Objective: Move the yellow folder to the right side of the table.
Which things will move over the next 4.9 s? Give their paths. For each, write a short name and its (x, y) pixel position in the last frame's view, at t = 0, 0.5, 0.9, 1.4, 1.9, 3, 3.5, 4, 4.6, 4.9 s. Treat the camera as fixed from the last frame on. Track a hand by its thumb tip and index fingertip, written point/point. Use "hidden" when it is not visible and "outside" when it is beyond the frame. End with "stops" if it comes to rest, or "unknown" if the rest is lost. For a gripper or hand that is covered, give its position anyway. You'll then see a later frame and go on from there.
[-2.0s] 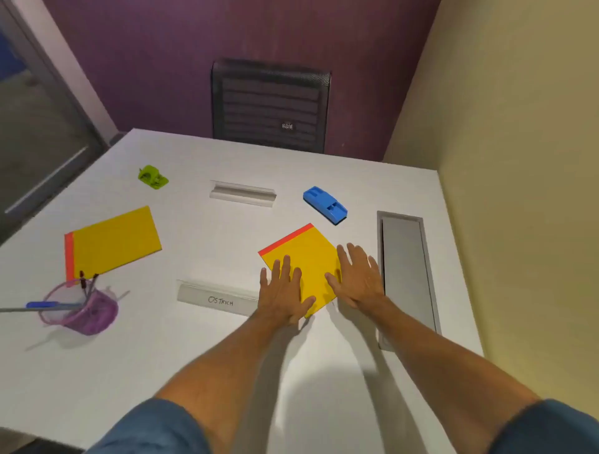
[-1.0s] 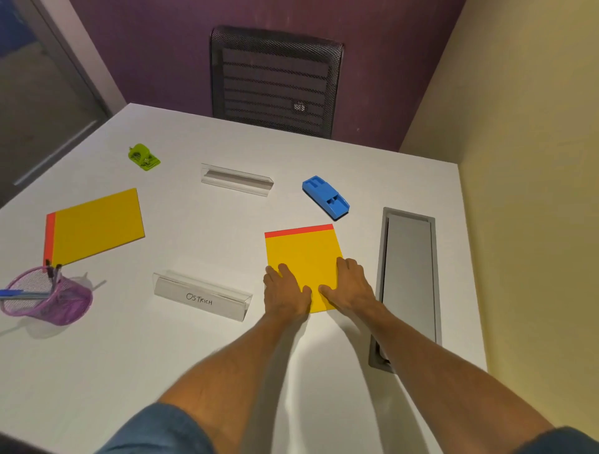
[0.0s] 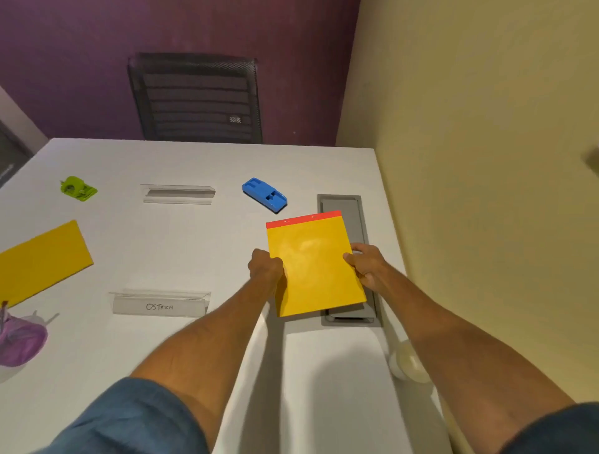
yellow folder with red strip: (314, 262) (367, 284) stops
left hand: (275, 263)/(269, 259) (326, 285)/(321, 267) (344, 286)/(340, 273) (367, 309)/(354, 280) (357, 296)/(348, 268) outside outside outside outside outside
right hand: (344, 258)/(343, 252) (397, 287)/(407, 277) (392, 297)/(396, 274) (366, 311)/(383, 280) (370, 302)/(388, 270) outside outside outside outside/(9, 238) (20, 280)/(52, 247)

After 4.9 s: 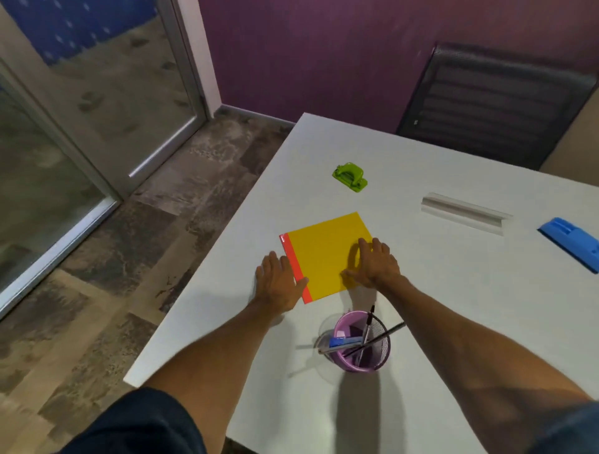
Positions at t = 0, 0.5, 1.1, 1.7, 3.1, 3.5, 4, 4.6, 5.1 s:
yellow folder with red strip: (331, 256) (331, 257) (333, 249) (343, 192) outside outside outside outside outside
left hand: (307, 276)/(282, 254) (308, 264)/(289, 257) (303, 249)/(295, 237) (321, 167)/(332, 149) outside unknown
right hand: (341, 272)/(362, 243) (337, 275)/(361, 248) (342, 274)/(358, 256) (379, 165)/(387, 148) unknown

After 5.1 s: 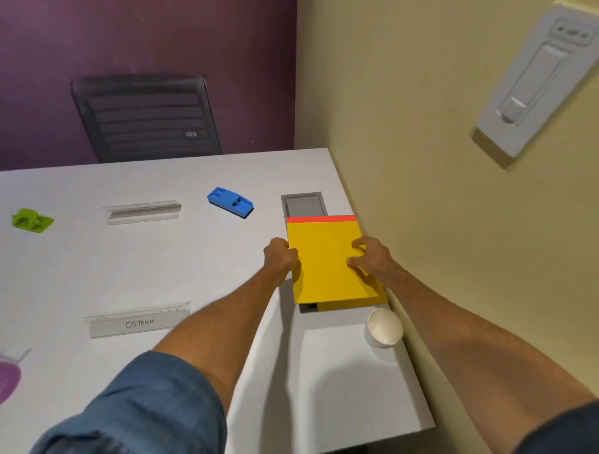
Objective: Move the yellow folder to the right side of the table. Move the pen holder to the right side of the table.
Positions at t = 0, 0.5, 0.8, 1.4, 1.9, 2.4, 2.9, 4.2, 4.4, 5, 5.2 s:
yellow folder with red strip: (330, 258) (341, 270) stops
purple mesh pen holder: (6, 380) (6, 380) (6, 380) (6, 380) (6, 380) (6, 380) (6, 380) (6, 380) outside outside outside
left hand: (290, 253)/(292, 252) (309, 264)/(312, 266) (311, 265)/(314, 266) (308, 264)/(312, 267) (304, 259)/(294, 240) (246, 300)/(225, 263) outside outside outside outside outside
right hand: (347, 259)/(355, 244) (351, 273)/(362, 258) (354, 275)/(361, 265) (359, 272)/(361, 267) (321, 261)/(338, 244) (258, 300)/(282, 256) outside/(84, 368) outside outside outside outside

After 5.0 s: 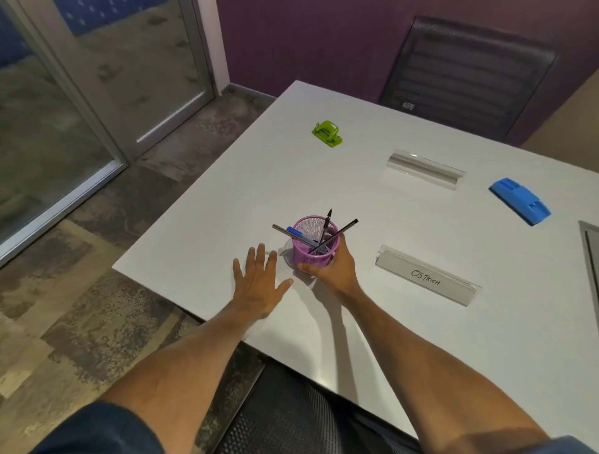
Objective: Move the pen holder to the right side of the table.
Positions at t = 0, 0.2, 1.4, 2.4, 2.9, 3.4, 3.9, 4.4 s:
purple mesh pen holder: (314, 242) (337, 238) outside outside outside outside stops
left hand: (291, 276)/(271, 247) (307, 267)/(290, 237) outside outside/(592, 263) outside/(593, 264) outside/(591, 263) outside/(591, 263) outside
right hand: (296, 264)/(320, 230) (316, 261)/(345, 226) outside outside outside outside outside outside

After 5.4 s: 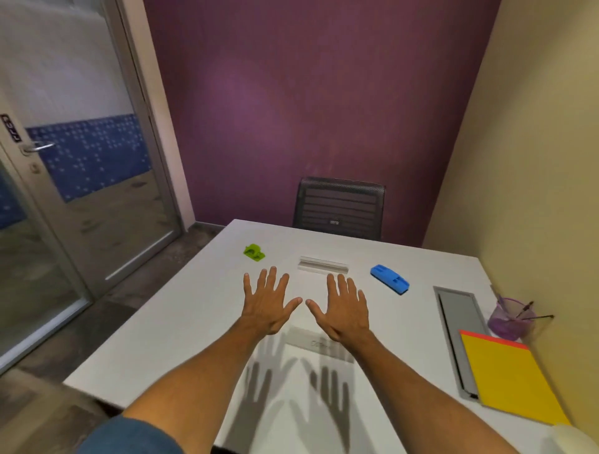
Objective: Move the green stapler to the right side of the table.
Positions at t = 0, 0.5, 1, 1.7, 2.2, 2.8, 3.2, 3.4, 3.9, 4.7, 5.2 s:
green stapler: (254, 252) (254, 252) (254, 252) (254, 252) (254, 252) (254, 252) (251, 251) (252, 252) (247, 252) (236, 256) (235, 265)
left hand: (303, 295)/(287, 268) (161, 317)/(156, 285) (163, 302)/(155, 275) (171, 267)/(168, 249) (192, 259)/(192, 246) (216, 268)/(221, 261) (220, 275)/(222, 266) (220, 275)/(222, 265) (219, 275)/(221, 267) (211, 264)/(213, 254) (204, 268)/(211, 250)
right hand: (309, 297)/(332, 273) (171, 319)/(210, 284) (179, 303)/(211, 272) (180, 269)/(205, 251) (204, 259)/(222, 246) (232, 252)/(251, 248) (246, 258)/(250, 244) (250, 256)/(250, 245) (246, 252)/(247, 244) (233, 257)/(238, 248) (226, 263)/(236, 254)

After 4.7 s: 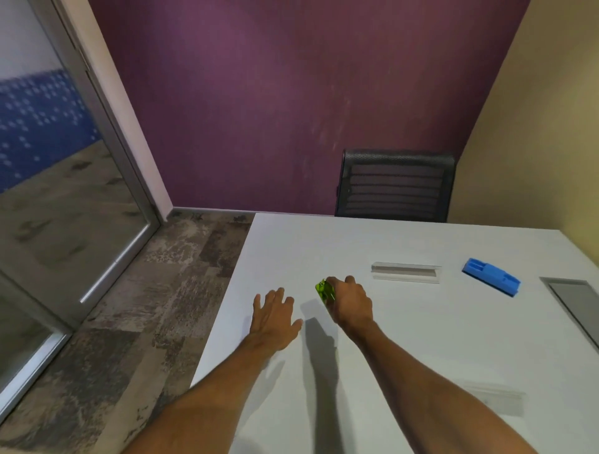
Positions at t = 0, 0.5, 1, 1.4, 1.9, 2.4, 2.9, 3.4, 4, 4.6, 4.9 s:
green stapler: (327, 293) (405, 349) outside outside outside outside outside outside outside outside outside
left hand: (301, 315)/(290, 293) (366, 371)/(347, 325) outside outside outside outside outside outside/(580, 297) (596, 319)/(567, 295) stops
right hand: (329, 298)/(329, 280) (407, 359)/(410, 333) outside outside outside outside outside outside outside outside outside

